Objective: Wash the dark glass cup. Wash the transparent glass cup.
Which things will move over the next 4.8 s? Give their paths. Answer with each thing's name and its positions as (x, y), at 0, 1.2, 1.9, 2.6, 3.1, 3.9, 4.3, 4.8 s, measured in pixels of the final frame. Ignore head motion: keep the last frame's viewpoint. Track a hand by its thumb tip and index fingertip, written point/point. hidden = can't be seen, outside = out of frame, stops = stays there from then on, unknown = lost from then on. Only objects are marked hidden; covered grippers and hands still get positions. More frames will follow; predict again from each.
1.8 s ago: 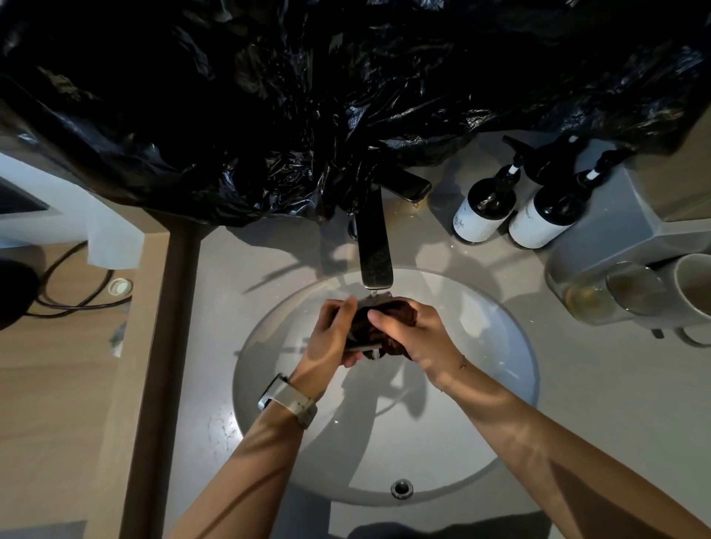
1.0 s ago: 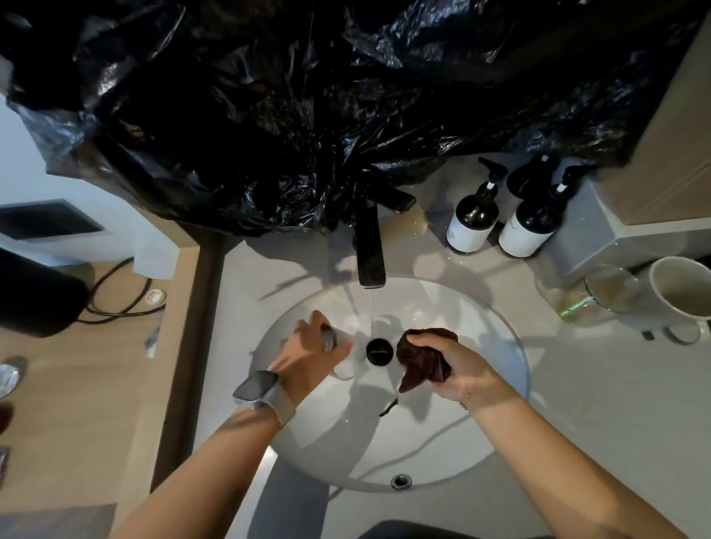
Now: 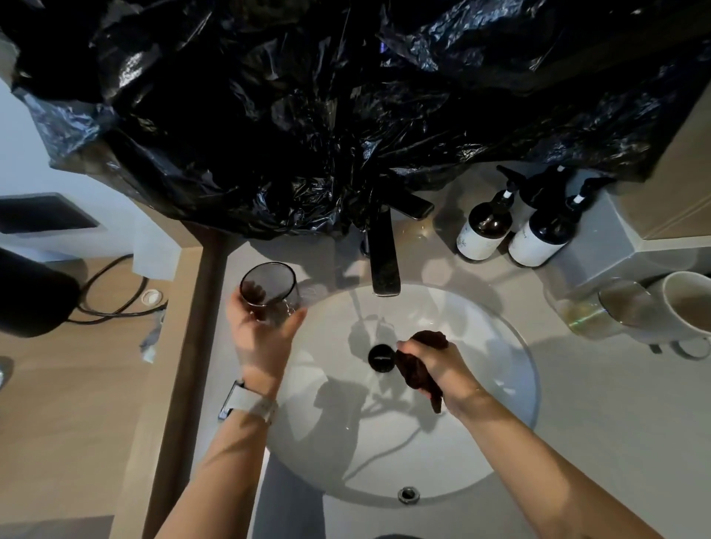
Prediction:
dark glass cup: (270, 293) (259, 277) stops
transparent glass cup: (607, 310) (607, 310) (596, 320) (376, 328) (375, 320) (371, 347) (352, 350) (379, 335)
dark brown cloth: (422, 363) (641, 404) outside (478, 362) (435, 331) (444, 365) (465, 374) (416, 319)
left hand: (304, 313)/(256, 286) (565, 353)/(558, 322) (636, 341)/(586, 306) (406, 350)/(371, 325) (394, 340)/(368, 309) (389, 349)/(367, 344) (372, 357)/(342, 334) (394, 331)/(362, 314)
right hand: (397, 345)/(412, 362) (634, 375)/(628, 363) (707, 392)/(708, 374) (464, 343)/(462, 334) (407, 308)/(419, 325) (427, 341)/(426, 360) (454, 344)/(451, 361) (404, 310)/(402, 311)

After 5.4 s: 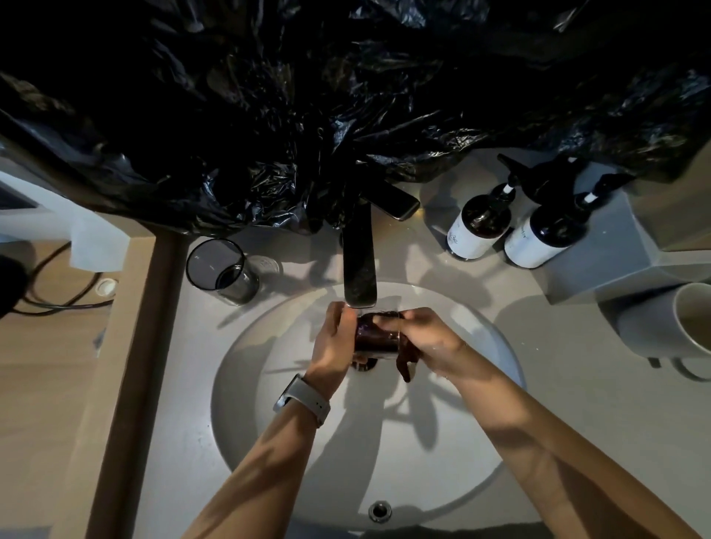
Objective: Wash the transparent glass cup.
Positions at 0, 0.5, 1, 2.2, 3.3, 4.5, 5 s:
transparent glass cup: (374, 335) (362, 329) (355, 337) (358, 333) (356, 333) (357, 330) (352, 326)
dark brown cloth: (394, 339) (409, 339) (408, 335) (365, 334) (372, 343) stops
left hand: (353, 300)/(359, 309) (341, 297)/(352, 315) (325, 315)/(336, 329) (336, 288)/(340, 304) (338, 296)/(373, 318) (352, 317)/(360, 308) (341, 313)/(353, 309)
right hand: (375, 320)/(372, 326) (404, 325)/(395, 320) (410, 320)/(406, 328) (359, 335)/(356, 335) (362, 355)/(359, 341) (364, 332)/(358, 338) (356, 350)/(354, 347)

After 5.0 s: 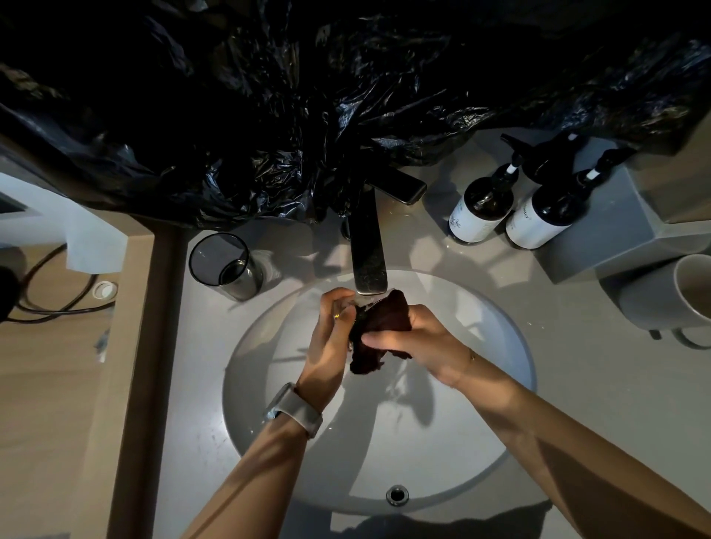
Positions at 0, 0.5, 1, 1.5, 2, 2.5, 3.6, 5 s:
transparent glass cup: (361, 315) (361, 318) (361, 317) (360, 325) (356, 323) (372, 324) (369, 330) (383, 336)
dark brown cloth: (381, 329) (379, 332) (373, 328) (372, 325) (367, 327) (386, 328) (440, 329) (404, 315)
left hand: (350, 302)/(361, 298) (340, 291)/(365, 305) (344, 289)/(362, 305) (339, 295)/(353, 304) (333, 291)/(343, 297) (363, 303)/(361, 301) (346, 309)/(354, 313) (384, 318)/(388, 327)
right hand: (367, 338)/(364, 336) (364, 344)/(357, 329) (355, 333)/(355, 329) (355, 309)/(352, 312) (345, 308)/(339, 305) (364, 303)/(356, 308) (441, 306)/(430, 314) (377, 291)/(381, 305)

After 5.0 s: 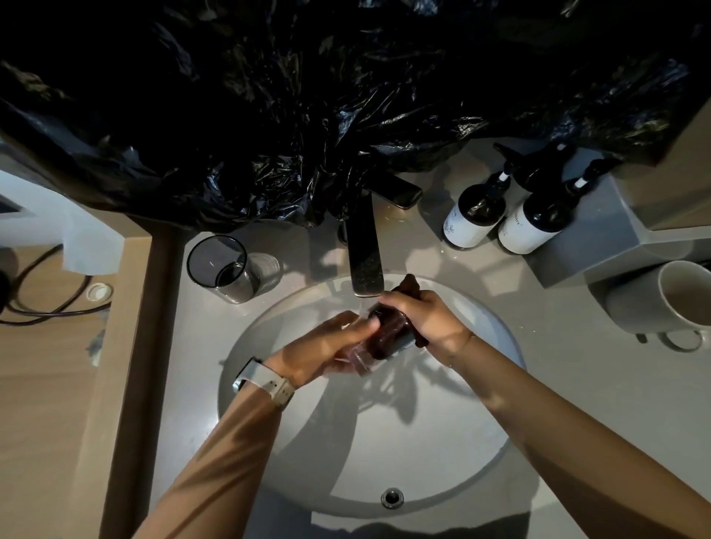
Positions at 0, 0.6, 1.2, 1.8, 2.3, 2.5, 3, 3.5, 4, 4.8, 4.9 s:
transparent glass cup: (379, 339) (364, 322) (373, 343) (355, 340) (363, 327) (368, 325) (369, 338) (371, 344) (362, 354) (360, 332) (360, 337)
dark brown cloth: (400, 318) (421, 312) (386, 317) (389, 327) (399, 322) (407, 319) (390, 320) (390, 304) (393, 340) (397, 328) (386, 330)
left hand: (380, 320)/(384, 330) (365, 302)/(378, 312) (355, 299)/(396, 314) (334, 299)/(366, 330) (331, 281)/(380, 302) (336, 283)/(365, 301) (364, 294)/(390, 310) (360, 304)/(388, 319) (359, 314)/(393, 328) (341, 292)/(365, 301) (348, 301)/(375, 310)
right hand: (374, 294)/(377, 308) (453, 287)/(406, 288) (364, 326)/(370, 293) (379, 327)/(379, 313) (381, 309)/(381, 305) (383, 313)/(394, 301) (368, 323)/(372, 307) (367, 301)/(369, 290) (375, 342)/(372, 328) (377, 327)/(382, 306) (366, 336)/(364, 312)

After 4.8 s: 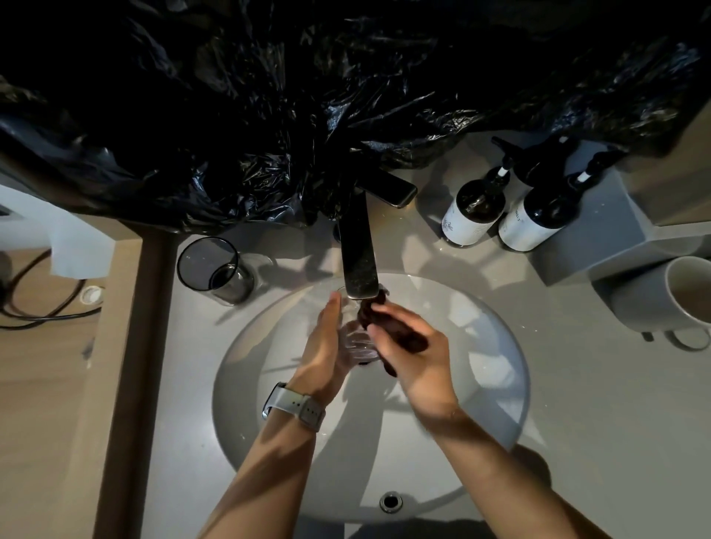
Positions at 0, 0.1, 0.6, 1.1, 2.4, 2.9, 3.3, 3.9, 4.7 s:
transparent glass cup: (357, 333) (357, 338) (356, 337) (357, 335) (352, 330) (349, 336) (352, 334) (373, 334) (366, 317)
dark brown cloth: (393, 330) (381, 332) (384, 323) (390, 307) (396, 323) (388, 331) (390, 326) (406, 352) (428, 353)
left hand: (336, 293)/(362, 301) (343, 302)/(372, 311) (341, 299)/(377, 312) (343, 298)/(362, 315) (334, 319)/(347, 323) (338, 319)/(343, 328) (341, 318)/(351, 324) (363, 322)/(358, 330) (387, 341)/(362, 300)
right hand: (373, 328)/(377, 307) (362, 338)/(359, 314) (366, 325)/(362, 302) (370, 300)/(367, 284) (381, 314)/(375, 305) (375, 319)/(373, 314) (378, 314)/(373, 306) (380, 313)/(368, 318) (419, 340)/(422, 326)

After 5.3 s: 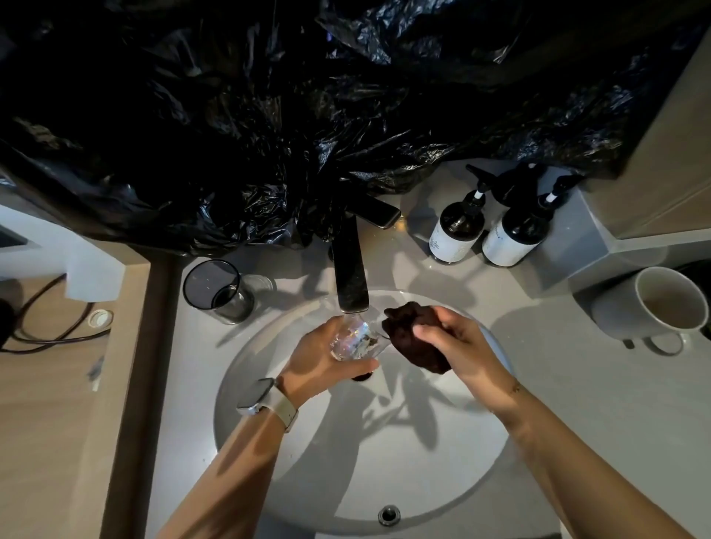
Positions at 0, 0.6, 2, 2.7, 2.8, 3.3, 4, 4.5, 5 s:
transparent glass cup: (358, 339) (343, 346) (321, 343) (360, 339) (362, 337) (354, 328) (365, 359) (416, 292) (393, 244)
dark brown cloth: (417, 336) (380, 330) (448, 385) (423, 371) (421, 366) (404, 348) (422, 388) (445, 328) (415, 278)
left hand: (379, 363)/(360, 322) (357, 350)/(343, 327) (343, 350)/(317, 325) (348, 319)/(367, 334) (351, 317)/(371, 331) (353, 311)/(381, 322) (336, 334)/(340, 346) (358, 333)/(378, 348) (350, 355)/(356, 360)
right hand: (412, 327)/(408, 322) (360, 299)/(354, 317) (436, 370)/(439, 366) (404, 363)/(407, 359) (406, 359)/(409, 357) (378, 350)/(386, 319) (402, 357)/(400, 380) (428, 307)/(429, 321) (409, 248)/(411, 256)

